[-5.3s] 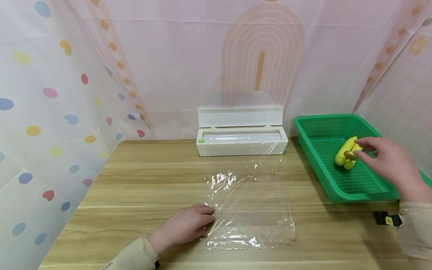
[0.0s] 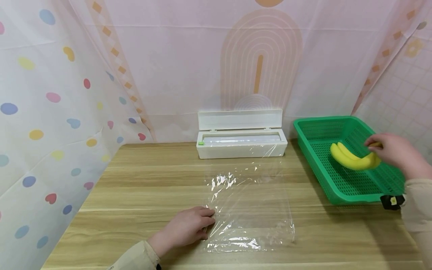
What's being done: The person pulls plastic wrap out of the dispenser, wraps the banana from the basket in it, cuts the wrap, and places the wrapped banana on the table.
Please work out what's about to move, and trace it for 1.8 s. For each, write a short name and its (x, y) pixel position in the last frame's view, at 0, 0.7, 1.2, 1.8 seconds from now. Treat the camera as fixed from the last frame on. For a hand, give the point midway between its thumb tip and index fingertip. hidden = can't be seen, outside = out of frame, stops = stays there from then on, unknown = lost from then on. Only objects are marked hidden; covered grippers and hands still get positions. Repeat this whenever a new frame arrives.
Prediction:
yellow banana bunch: (352, 160) (351, 151) (340, 142) hidden
right hand: (357, 147) (360, 142) (351, 135) unknown

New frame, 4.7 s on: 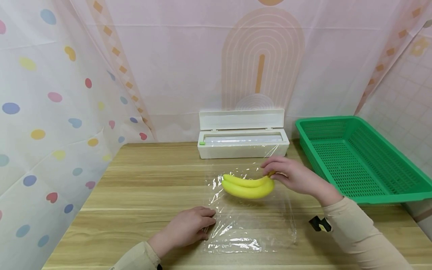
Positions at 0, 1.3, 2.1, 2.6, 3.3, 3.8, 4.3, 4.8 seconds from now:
right hand: (257, 176) (252, 181) (252, 182) (254, 184) (255, 184) (254, 183) (257, 181) (270, 181)

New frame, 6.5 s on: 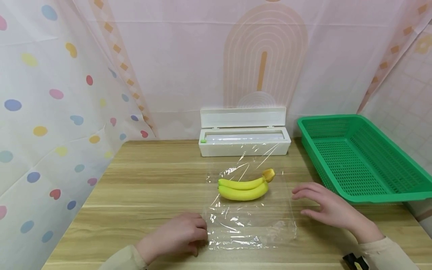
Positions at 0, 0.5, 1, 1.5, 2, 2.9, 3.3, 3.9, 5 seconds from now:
left hand: (192, 248) (194, 246) (193, 242) (195, 238) (197, 230) (198, 217) (196, 213) (195, 210) (192, 203)
right hand: (286, 204) (290, 214) (292, 225) (292, 227) (293, 226) (291, 236) (290, 237) (287, 234) (288, 233)

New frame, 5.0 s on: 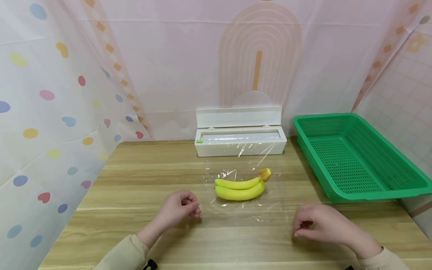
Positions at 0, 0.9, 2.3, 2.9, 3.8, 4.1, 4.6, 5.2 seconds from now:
clear plastic wrap sheet: (246, 203) (245, 203) (243, 201) (243, 200) (244, 180) stops
right hand: (285, 232) (269, 228) (258, 224) (266, 209) (282, 195) stops

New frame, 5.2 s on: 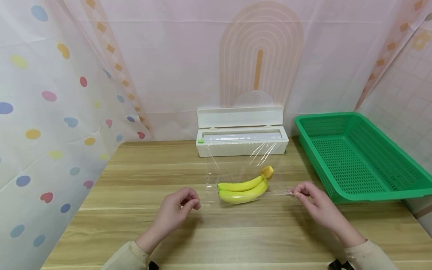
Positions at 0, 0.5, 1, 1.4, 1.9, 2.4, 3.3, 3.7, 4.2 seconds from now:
left hand: (188, 201) (188, 200) (188, 200) (188, 199) (188, 199) (189, 195) (189, 190) (188, 185) (187, 179)
right hand: (284, 193) (283, 193) (282, 194) (283, 193) (284, 190) (288, 185) (283, 170) (278, 164) (274, 163)

